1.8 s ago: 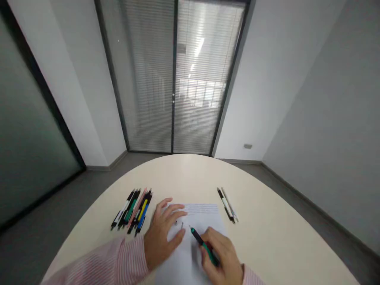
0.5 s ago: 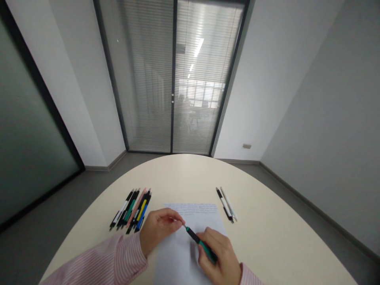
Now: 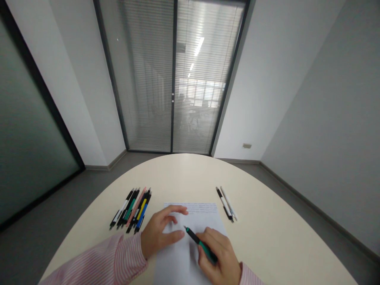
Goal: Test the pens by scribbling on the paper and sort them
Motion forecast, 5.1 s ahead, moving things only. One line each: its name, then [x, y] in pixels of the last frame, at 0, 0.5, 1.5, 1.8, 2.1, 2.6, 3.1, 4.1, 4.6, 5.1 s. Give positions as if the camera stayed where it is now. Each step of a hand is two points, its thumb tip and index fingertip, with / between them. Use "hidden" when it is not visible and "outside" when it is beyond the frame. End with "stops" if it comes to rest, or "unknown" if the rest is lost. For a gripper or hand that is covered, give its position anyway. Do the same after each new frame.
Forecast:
green and black pen: [201, 244] [204, 238] [198, 230] [198, 231] [198, 231] [199, 236] [198, 234] [200, 223] [214, 212] [214, 212]
small pen spring: [184, 226] [190, 218] hidden hidden hidden hidden hidden hidden hidden hidden
silver pen tip cone: hidden [178, 218] [181, 223] [181, 225] [182, 225] [182, 227] [182, 225] [179, 218] [202, 232] [203, 234]
left hand: [182, 230]/[186, 210] [180, 221]/[180, 218] [183, 226]/[181, 222] [182, 228]/[182, 223] [182, 229]/[182, 224] [183, 231]/[183, 226] [182, 228]/[182, 223] [181, 221]/[180, 219] [180, 257]/[168, 263] [181, 256]/[168, 260]
right hand: [201, 247]/[194, 246] [202, 240]/[196, 240] [200, 236]/[192, 223] [200, 236]/[191, 224] [200, 234]/[195, 234] [197, 238]/[196, 236] [198, 235]/[195, 239] [204, 225]/[205, 217] [226, 186]/[224, 205] [227, 185]/[225, 207]

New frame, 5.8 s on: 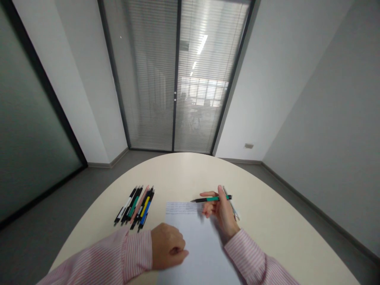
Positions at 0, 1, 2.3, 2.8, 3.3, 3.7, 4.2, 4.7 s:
green and black pen: [212, 199] [211, 206] [212, 204] [224, 216] [211, 220] [223, 235] [234, 214] [247, 195]
silver pen tip cone: [193, 201] hidden hidden [201, 215] [198, 244] [210, 256] [225, 236] [234, 182]
right hand: [215, 187]/[202, 195] [195, 204]/[201, 214] [198, 204]/[204, 214] [220, 199]/[210, 206] [220, 205]/[216, 202] [235, 204]/[236, 227] [246, 190]/[235, 192] [251, 199]/[253, 201]

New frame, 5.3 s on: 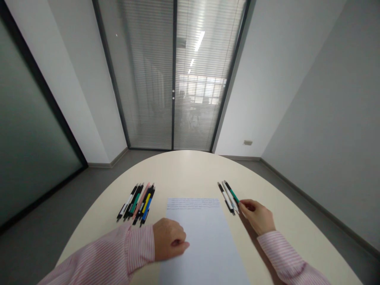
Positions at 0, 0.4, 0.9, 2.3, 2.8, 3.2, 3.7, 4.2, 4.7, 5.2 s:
blue and black pen: [145, 213] [145, 213] [145, 213] [187, 207] [202, 217] stops
silver pen tip cone: hidden hidden hidden [167, 197] [183, 215] stops
left hand: [184, 244]/[173, 246] [185, 244]/[173, 247] [183, 245]/[176, 249] [174, 197]/[171, 196] [187, 217]/[185, 214] [185, 219]/[184, 219] [183, 220]/[185, 213] [183, 220]/[185, 214] [181, 217]/[183, 216] [181, 216]/[183, 216]
right hand: [240, 203]/[240, 205] [208, 229]/[212, 240] [192, 252]/[195, 258] [195, 231]/[195, 219] [209, 211]/[205, 214] [205, 213]/[201, 217] [206, 212]/[203, 216] stops

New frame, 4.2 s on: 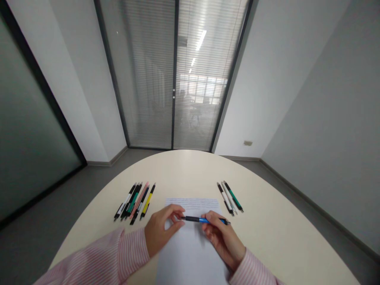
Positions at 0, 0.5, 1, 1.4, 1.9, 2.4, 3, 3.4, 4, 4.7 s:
blue and black pen: [203, 220] [204, 220] [204, 220] [204, 220] [209, 226] [217, 226] [220, 225] [219, 225] [220, 226] [224, 222]
silver pen tip cone: [183, 218] [183, 218] [183, 217] [182, 218] [184, 225] [185, 223] [178, 212] [179, 210] [182, 205] [182, 205]
small pen spring: hidden hidden hidden hidden hidden [189, 225] [193, 224] [192, 225] [187, 228] [184, 217]
thin ink refill: hidden hidden hidden hidden hidden hidden hidden hidden [192, 228] [196, 217]
left hand: [181, 221]/[183, 215] [180, 218]/[182, 217] [180, 217]/[182, 217] [180, 218]/[182, 216] [183, 221]/[184, 226] [181, 222]/[185, 222] [173, 220]/[182, 211] [182, 224]/[186, 219] [181, 226]/[183, 229] [178, 219]/[179, 225]
right hand: [205, 214]/[203, 217] [206, 214]/[204, 217] [206, 213]/[204, 217] [206, 214]/[205, 219] [207, 219]/[199, 217] [207, 222]/[206, 223] [210, 221]/[208, 220] [208, 222]/[206, 222] [210, 223]/[208, 224] [213, 216]/[212, 218]

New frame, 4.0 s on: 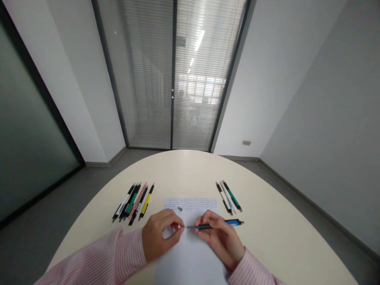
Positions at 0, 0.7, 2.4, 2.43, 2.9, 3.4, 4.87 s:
blue and black pen: [219, 225] [223, 221] [229, 218] [229, 218] [224, 216] [203, 230] [202, 225]
small pen spring: [186, 227] [183, 216] stops
thin ink refill: [191, 227] [195, 217] [191, 220] stops
left hand: [180, 226]/[182, 229] [178, 219]/[178, 225] [191, 243]/[192, 244] [191, 243]/[192, 244] [191, 243]/[192, 243] [192, 275]/[190, 275] outside
right hand: [209, 222]/[207, 223] [212, 216]/[211, 217] [216, 207]/[216, 206] [216, 207]/[216, 206] [216, 210]/[213, 207] [211, 232]/[195, 216] unknown

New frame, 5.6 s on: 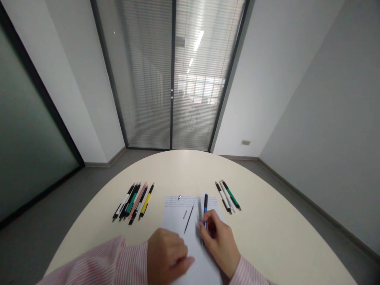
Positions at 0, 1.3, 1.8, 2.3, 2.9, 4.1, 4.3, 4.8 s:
thin ink refill: [189, 219] [196, 236] [182, 201] [176, 202] [178, 209] [190, 204] [189, 205] [182, 212]
left hand: [190, 257]/[177, 262] [184, 226]/[184, 231] [173, 199]/[171, 198] [166, 194]/[165, 196] [170, 201]/[167, 203] [181, 222]/[186, 225] [179, 213]/[184, 210] [178, 206]/[176, 204]
right hand: [200, 224]/[203, 224] [210, 221]/[208, 211] [206, 219]/[203, 222] [205, 221]/[203, 223] [202, 225]/[199, 226] [205, 220]/[202, 222] [204, 221]/[201, 224] [199, 226]/[197, 227]

